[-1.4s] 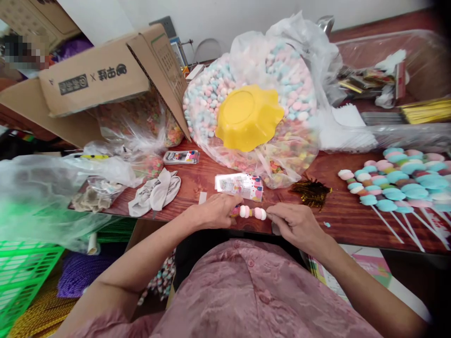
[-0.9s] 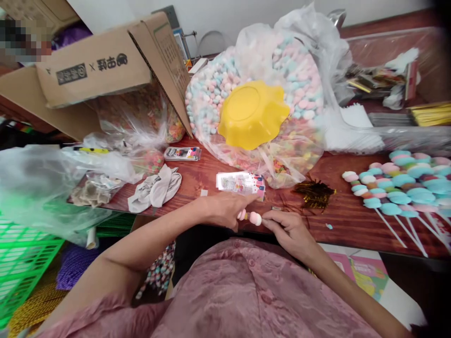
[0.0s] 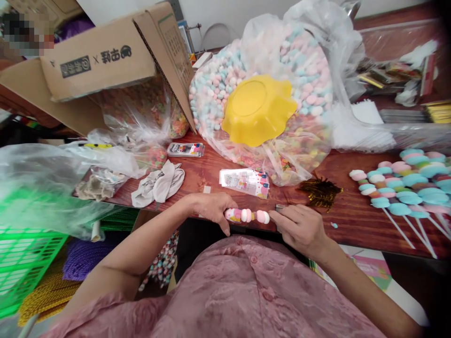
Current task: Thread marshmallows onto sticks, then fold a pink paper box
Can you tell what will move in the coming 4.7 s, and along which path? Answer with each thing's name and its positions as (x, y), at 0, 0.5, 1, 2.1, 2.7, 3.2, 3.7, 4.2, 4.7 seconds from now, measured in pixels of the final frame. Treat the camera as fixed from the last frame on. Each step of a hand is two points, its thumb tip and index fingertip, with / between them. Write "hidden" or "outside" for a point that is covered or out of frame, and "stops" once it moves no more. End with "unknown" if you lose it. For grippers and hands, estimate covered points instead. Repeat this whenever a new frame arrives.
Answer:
clear printed candy wrapper: (229, 214) (235, 207) (235, 207) (238, 208) (236, 213) (237, 212) (240, 211) (237, 211) hidden
left hand: (230, 238)/(226, 222) (231, 209)/(235, 208) (245, 219)/(241, 214) (245, 219)/(239, 212) (242, 224)/(246, 211) (236, 219)/(238, 216) (239, 217)/(247, 212) (243, 221)/(251, 203) (241, 220)/(260, 200)
right hand: (281, 218)/(270, 217) (270, 221)/(264, 225) (282, 216)/(271, 215) (279, 214)/(271, 219) (275, 213)/(269, 219) (280, 206)/(271, 209) (279, 209)/(275, 215) (274, 220)/(266, 220) (272, 217)/(266, 225)

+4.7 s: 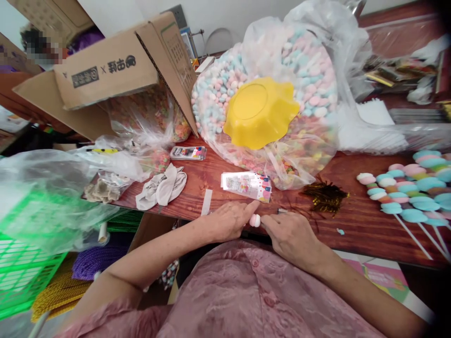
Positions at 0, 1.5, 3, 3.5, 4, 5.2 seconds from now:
marshmallow candy skewer: (252, 220) (225, 191) (224, 188) (223, 188) (225, 186) (227, 189)
clear printed candy wrapper: hidden (197, 158) (194, 166) (194, 167) (194, 167) (203, 175)
left hand: (242, 224)/(262, 204) (211, 165)/(223, 181) (207, 163)/(217, 178) (206, 166)/(221, 178) (200, 160)/(210, 162) (207, 166)/(212, 170)
right hand: (274, 222)/(268, 229) (238, 202)/(241, 214) (242, 199)/(235, 197) (235, 198)/(237, 208) (243, 198)/(238, 198) (246, 199)/(238, 198)

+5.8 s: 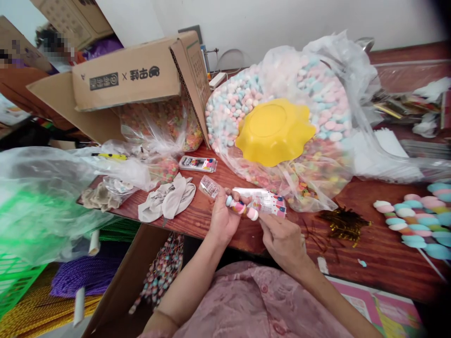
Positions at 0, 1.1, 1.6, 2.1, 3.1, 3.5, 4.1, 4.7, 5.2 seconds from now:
marshmallow candy skewer: (245, 209) (243, 212) (243, 210) (245, 213) (264, 210) (256, 219) (252, 221) (249, 224) (243, 224)
clear printed candy wrapper: (220, 194) (220, 198) (221, 199) (222, 198) (245, 200) (243, 215) (238, 215) (229, 212) (228, 212)
left hand: (221, 183)/(228, 197) (243, 196)/(243, 208) (227, 187)/(233, 197) (234, 197)/(244, 205) (251, 241)/(255, 221) (242, 221)/(241, 220) (250, 222)/(242, 219) (244, 228)/(242, 229) (256, 240)/(254, 244)
right hand: (265, 221)/(256, 218) (255, 220)/(250, 227) (264, 221)/(255, 221) (260, 221)/(260, 231) (281, 217)/(276, 220) (280, 226)/(272, 227) (275, 228)/(269, 230) (276, 241)/(268, 236) (269, 243)/(262, 242)

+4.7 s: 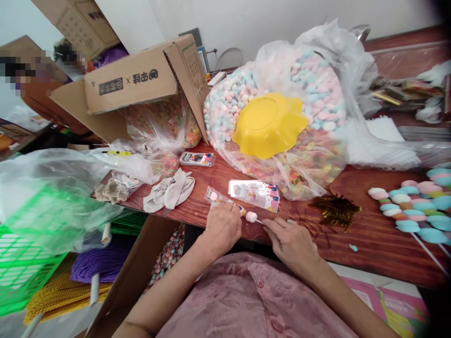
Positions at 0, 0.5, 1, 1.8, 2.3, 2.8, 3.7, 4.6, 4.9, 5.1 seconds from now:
marshmallow candy skewer: (243, 212) (238, 211) (236, 212) (235, 212) (234, 213) (243, 214) (250, 210) (242, 236) (227, 235) (222, 251)
clear printed candy wrapper: (224, 201) (223, 201) (221, 199) (221, 198) (221, 201) (234, 209) (249, 211) (240, 241) (224, 240) (216, 255)
left hand: (238, 215)/(237, 217) (248, 226)/(247, 230) (231, 213)/(230, 218) (230, 212)/(228, 218) (234, 219)/(234, 222) (252, 232)/(253, 234) (256, 198)/(258, 202) (246, 219)/(252, 228) (242, 224)/(242, 228) (242, 239)/(239, 244)
right hand: (269, 227)/(262, 223) (261, 228)/(255, 229) (260, 229)/(254, 228) (257, 230)/(252, 229) (256, 230)/(250, 229) (261, 224)/(255, 225) (264, 198)/(255, 198) (249, 212)/(250, 218) (257, 214)/(249, 206) (256, 231)/(233, 226)

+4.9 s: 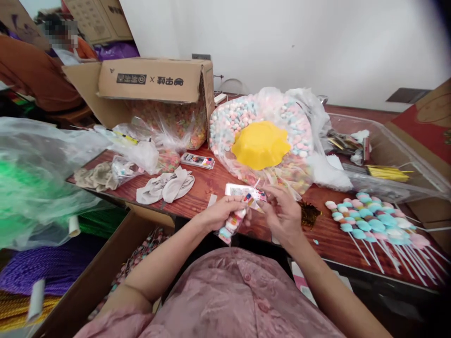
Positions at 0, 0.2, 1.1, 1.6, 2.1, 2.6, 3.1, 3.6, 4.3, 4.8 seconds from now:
marshmallow candy skewer: (236, 219) (233, 230) (232, 232) (240, 215) (237, 218) (238, 212) (249, 213) (241, 212) (271, 208) (253, 212)
clear printed candy wrapper: (233, 223) (228, 233) (226, 233) (238, 217) (234, 223) (236, 216) (247, 216) (240, 215) (270, 209) (252, 214)
gold twist tie: hidden hidden hidden hidden hidden hidden hidden hidden (281, 209) (268, 208)
left hand: (251, 208)/(247, 215) (252, 218)/(246, 225) (251, 227)/(241, 234) (245, 213)/(238, 223) (246, 210)/(241, 219) (246, 204)/(242, 207) (255, 205)/(253, 212) (250, 203)/(248, 209) (278, 206)/(279, 216) (264, 203)/(261, 210)
right hand: (261, 203)/(256, 196) (260, 215)/(243, 210) (257, 222)/(256, 228) (295, 210)/(289, 202) (357, 217)/(349, 218) (333, 218)/(326, 219) (298, 219)/(294, 222) (293, 216)/(288, 217) (279, 210)/(275, 213) (280, 213)/(279, 221)

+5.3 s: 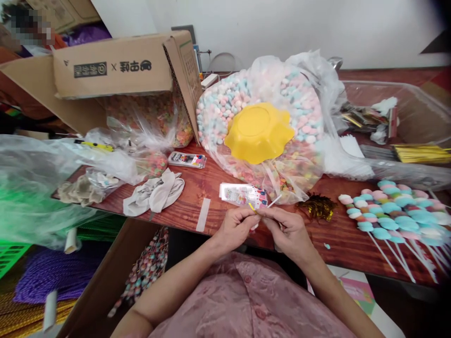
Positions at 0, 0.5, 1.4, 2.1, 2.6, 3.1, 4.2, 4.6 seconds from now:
marshmallow candy skewer: (252, 223) (255, 222) (234, 250) (240, 232) (251, 195) (230, 219) hidden hidden
clear printed candy wrapper: (252, 225) (254, 224) (229, 248) (238, 231) (251, 189) (229, 220) hidden hidden
gold twist tie: (254, 209) (264, 216) (253, 257) (251, 245) (250, 221) (240, 215) hidden hidden
left hand: (260, 218)/(256, 230) (265, 216)/(259, 231) (254, 262)/(253, 261) (242, 238)/(235, 232) (254, 203)/(259, 214) (235, 228)/(240, 218) (242, 199)/(245, 202) (240, 199)/(242, 202)
right hand: (265, 217)/(254, 213) (266, 222)/(265, 223) (270, 266)/(255, 257) (257, 241)/(257, 245) (252, 223)/(257, 232) (236, 221)/(244, 230) (349, 241)/(341, 234) (376, 241)/(374, 240)

